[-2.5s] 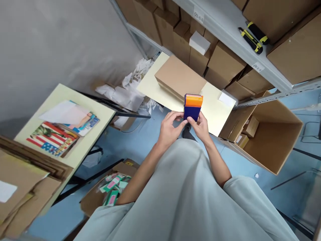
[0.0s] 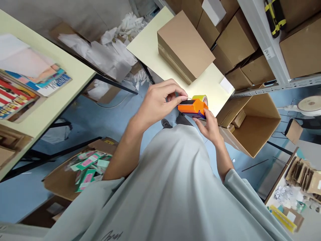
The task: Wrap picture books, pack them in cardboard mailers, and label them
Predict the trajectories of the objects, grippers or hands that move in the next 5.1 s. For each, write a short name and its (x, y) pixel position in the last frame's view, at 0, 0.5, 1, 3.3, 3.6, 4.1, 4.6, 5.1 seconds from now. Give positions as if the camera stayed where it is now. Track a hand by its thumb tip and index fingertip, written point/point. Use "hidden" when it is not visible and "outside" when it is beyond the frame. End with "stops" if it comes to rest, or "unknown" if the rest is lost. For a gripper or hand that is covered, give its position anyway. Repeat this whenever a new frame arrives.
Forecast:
orange and blue tape dispenser: (194, 106) (204, 99) (201, 93) (210, 78) (203, 92) (211, 93) (196, 84) (192, 89)
brown cardboard mailer box: (185, 46) (185, 46) (185, 46) (189, 41) (192, 48) (192, 50) (187, 56) (186, 57)
left hand: (188, 96)/(186, 99) (181, 83)/(178, 88) (180, 72)/(178, 79) (190, 70)/(179, 56) (182, 70)/(176, 57) (182, 72)/(178, 58) (168, 67)/(170, 55) (170, 57)/(163, 42)
right hand: (192, 119)/(195, 110) (205, 105)/(207, 102) (200, 98)/(202, 95) (211, 81)/(211, 81) (203, 96)/(202, 95) (211, 98)/(211, 98) (200, 89)/(196, 86) (196, 92)/(192, 91)

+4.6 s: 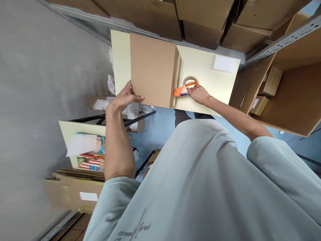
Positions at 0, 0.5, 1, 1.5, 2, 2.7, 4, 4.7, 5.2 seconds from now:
orange and blue tape dispenser: (187, 88) (185, 95) (213, 76) (195, 54) (195, 87) (173, 83) (173, 80) (171, 37) hidden
brown cardboard mailer box: (154, 71) (155, 72) (154, 72) (155, 73) (142, 62) (117, 56) (121, 61) (86, 49) (42, 39)
left hand: (146, 97)/(142, 80) (142, 85)/(127, 74) (140, 86)/(127, 74) (140, 85)/(126, 74) (125, 57)/(117, 40) (126, 58)/(131, 40) (155, 67)/(155, 55) (152, 55)/(157, 41) unknown
right hand: (192, 92)/(188, 89) (190, 99)/(187, 97) (217, 79)/(216, 80) (199, 59)/(199, 60) (201, 93)/(201, 93) (178, 91)/(180, 90) (173, 88)/(176, 87) (175, 49)/(189, 54) outside

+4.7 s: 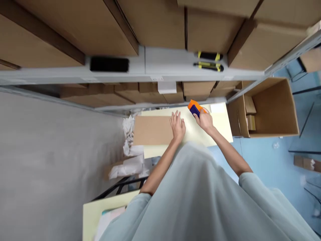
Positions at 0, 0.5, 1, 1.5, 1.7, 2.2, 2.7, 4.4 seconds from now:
orange and blue tape dispenser: (196, 109) (166, 52) (177, 64) stops
brown cardboard mailer box: (154, 130) (151, 134) (161, 128) (162, 126) (160, 128) (164, 127) (162, 128) (191, 124)
left hand: (182, 118)/(182, 110) (174, 80)/(172, 62) (173, 123)/(170, 117) (178, 128)/(176, 122) (177, 128)/(175, 123) (179, 128)/(176, 122) (179, 127)/(176, 122) (177, 126)/(174, 126)
right hand: (195, 112)/(201, 110) (171, 62)/(173, 58) (187, 91)/(186, 83) (183, 146)/(179, 140) (181, 145)/(178, 137) (179, 134)/(180, 127) (180, 139)/(179, 131) unknown

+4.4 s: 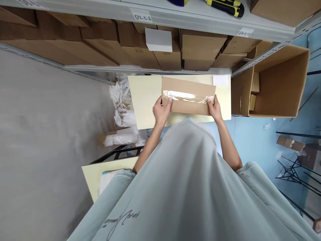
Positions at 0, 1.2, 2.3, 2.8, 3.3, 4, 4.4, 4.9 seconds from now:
white label with yellow mark: (221, 80) (221, 80) (221, 80) (221, 80) (215, 81) (218, 80) (217, 77) (211, 80)
left hand: (171, 97)/(168, 97) (170, 108)/(168, 103) (184, 107)/(164, 96) (209, 90)/(201, 82) (212, 88)/(207, 83) (213, 87)/(213, 81) (216, 78)/(213, 74) (211, 80)/(207, 76)

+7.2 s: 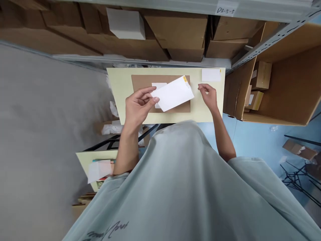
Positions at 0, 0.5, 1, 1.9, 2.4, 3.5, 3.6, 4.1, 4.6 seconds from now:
white label with yellow mark: (173, 94) (152, 107) (112, 116) (119, 120) (140, 119) (148, 116) (147, 116) (148, 125) (148, 122)
left hand: (160, 97)/(155, 88) (139, 109)/(136, 99) (113, 129)/(116, 121) (119, 132)/(122, 125) (140, 129)/(144, 122) (147, 131)/(154, 126) (147, 132)/(154, 126) (144, 133)/(150, 126) (142, 134)/(148, 127)
right hand: (199, 83)/(195, 85) (174, 108)/(172, 114) (120, 122)/(130, 125) (116, 126)/(126, 126) (138, 121)/(145, 125) (147, 122)/(153, 127) (147, 122)/(152, 127) (149, 122)/(151, 128) (147, 126)/(150, 130)

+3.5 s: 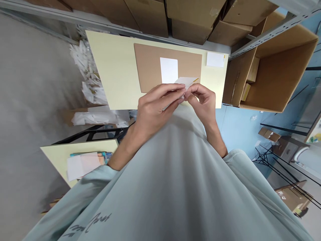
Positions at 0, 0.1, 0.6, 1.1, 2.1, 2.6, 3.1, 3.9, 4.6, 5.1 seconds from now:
white label with yellow mark: (184, 84) (183, 84) (181, 94) (183, 91) (154, 94) (53, 87) outside (92, 60) (174, 82) (182, 84)
white label backing paper: hidden hidden hidden hidden (167, 92) (130, 70) outside hidden hidden hidden
left hand: (184, 99)/(188, 95) (183, 100)/(188, 96) (182, 101)/(184, 96) (182, 100)/(182, 96) (143, 96)/(141, 99) (32, 101)/(27, 101) outside (71, 61)/(85, 77) (161, 76)/(156, 79) (169, 80)/(162, 87)
right hand: (181, 91)/(184, 98) (181, 91)/(184, 98) (180, 93)/(182, 99) (177, 97)/(181, 101) (171, 102)/(171, 102) (144, 74)/(145, 75) outside (115, 82)/(117, 86) (182, 85)/(187, 89) (188, 88)/(192, 91)

